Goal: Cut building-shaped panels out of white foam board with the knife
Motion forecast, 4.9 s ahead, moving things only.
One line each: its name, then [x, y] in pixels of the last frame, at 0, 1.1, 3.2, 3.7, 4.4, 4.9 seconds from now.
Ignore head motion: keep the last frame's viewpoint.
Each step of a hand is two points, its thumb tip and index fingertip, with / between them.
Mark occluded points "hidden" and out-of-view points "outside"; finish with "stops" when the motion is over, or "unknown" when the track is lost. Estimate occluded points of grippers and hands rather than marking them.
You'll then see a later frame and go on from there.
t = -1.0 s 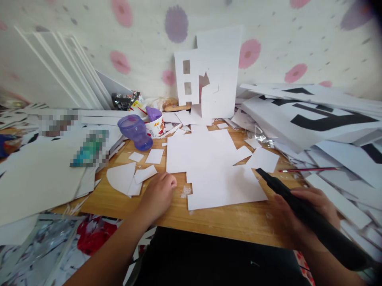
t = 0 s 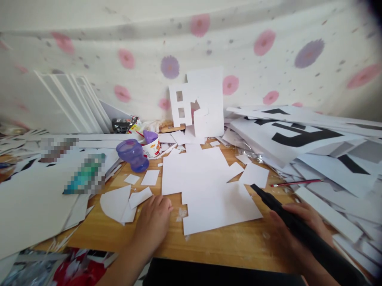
black utility knife: [301, 232] outside [298, 214] [265, 189] [278, 218] [269, 225]
left hand: [167, 207]/[168, 212] [171, 206]/[169, 214] [244, 259]/[246, 254] [238, 250]/[241, 253] stops
right hand: [271, 212]/[282, 208] outside/[284, 280] [261, 208]/[263, 201] [256, 198]/[246, 193] [249, 211]/[250, 201] [242, 212]/[242, 204]

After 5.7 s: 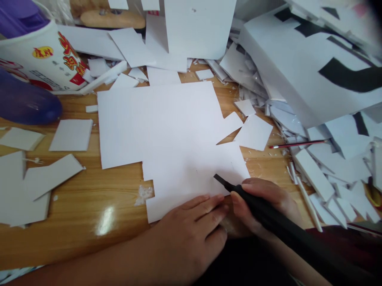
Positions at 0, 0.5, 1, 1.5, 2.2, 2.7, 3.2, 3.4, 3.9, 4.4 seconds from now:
black utility knife: [285, 232] [275, 236] [260, 238] [257, 237] [311, 230] [326, 190] [311, 185] [310, 184] [313, 183] [315, 180]
left hand: [221, 242]/[223, 233] [222, 240]/[230, 220] [222, 246]/[227, 223] [225, 245]/[228, 222] [220, 243]/[226, 225] [223, 246]/[225, 230] [223, 241]/[223, 229] [222, 235]/[220, 228] [221, 237]/[223, 228] [220, 237]/[224, 230]
right hand: [235, 193]/[241, 189] [235, 198]/[240, 195] [231, 202]/[234, 208] [229, 207]/[233, 211] [253, 192]/[268, 180] [277, 188]/[254, 169] [249, 179]/[248, 178] [245, 178]/[247, 178] [243, 177]/[246, 178] [249, 172]/[250, 177]

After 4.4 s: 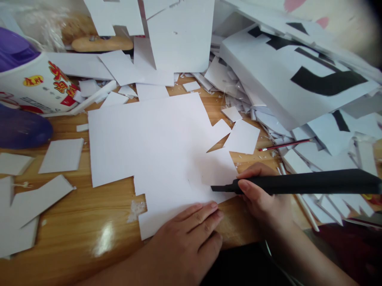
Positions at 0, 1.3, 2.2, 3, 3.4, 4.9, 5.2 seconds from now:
black utility knife: [297, 183] hidden [348, 194] [317, 213] [308, 225] [305, 266] [312, 258]
left hand: [215, 249]/[220, 240] [214, 246]/[219, 237] [225, 258]/[230, 242] [238, 235]/[243, 219] [239, 236]/[245, 220] [239, 233]/[243, 212] [237, 231]/[241, 214]

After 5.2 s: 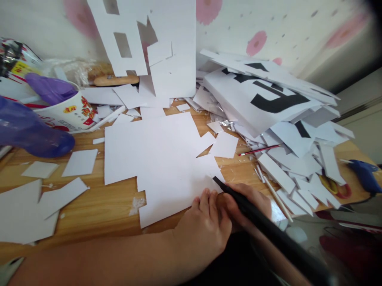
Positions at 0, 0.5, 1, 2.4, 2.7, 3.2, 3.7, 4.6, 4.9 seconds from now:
black utility knife: [269, 229] [283, 175] [266, 196] [263, 201] [260, 205] [264, 212] [274, 174] [233, 151] [237, 153]
right hand: [230, 195]/[232, 184] [240, 159]/[243, 157] [224, 174]/[226, 168] [220, 176]/[221, 171] [220, 179]/[221, 174] [223, 183]/[222, 178] [233, 170]/[235, 162] [207, 169]/[204, 162] [210, 172]/[206, 165]

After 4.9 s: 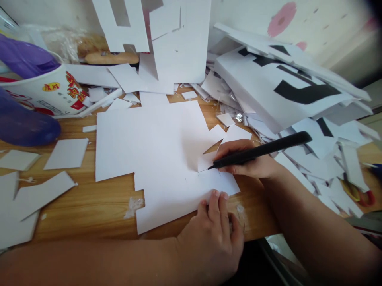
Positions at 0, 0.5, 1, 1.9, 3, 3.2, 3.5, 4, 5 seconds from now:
black utility knife: [260, 151] [262, 149] [272, 147] [273, 146] [272, 216] [271, 216] [271, 217] [274, 218] [255, 234]
left hand: [232, 232]/[233, 216] [231, 232]/[234, 216] [231, 231]/[234, 216] [230, 230]/[233, 215] [232, 237]/[232, 220] [233, 238]/[232, 222] [232, 238]/[232, 222] [233, 237]/[233, 221] [232, 241]/[237, 223]
right hand: [222, 172]/[217, 164] [225, 170]/[221, 162] [235, 168]/[230, 161] [243, 165]/[239, 157] [213, 185]/[216, 176] [214, 184]/[215, 177] [214, 183]/[215, 177] [214, 184]/[215, 177] [212, 195]/[213, 189]

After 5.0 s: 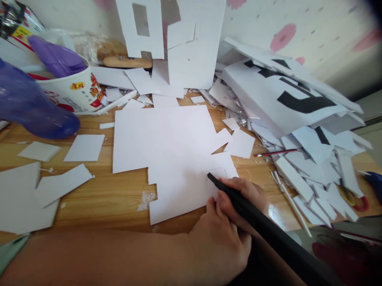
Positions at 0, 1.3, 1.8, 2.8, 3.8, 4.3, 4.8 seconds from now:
black utility knife: [263, 226] [307, 219] [303, 231] [275, 233] [272, 251] [276, 253] hidden
large notched white foam board sheet: [177, 156] [177, 156] [181, 157] [183, 158] [186, 159] [186, 159] [184, 158]
left hand: [238, 236]/[243, 220] [239, 239]/[243, 217] [162, 228]/[168, 214] [178, 239]/[190, 220] [177, 232]/[189, 219] [177, 234]/[191, 220] [179, 238]/[190, 220]
right hand: [221, 191]/[222, 185] [252, 178]/[257, 172] [238, 190]/[243, 178] [219, 191]/[221, 183] [221, 202]/[222, 195] [222, 209]/[224, 201] unknown

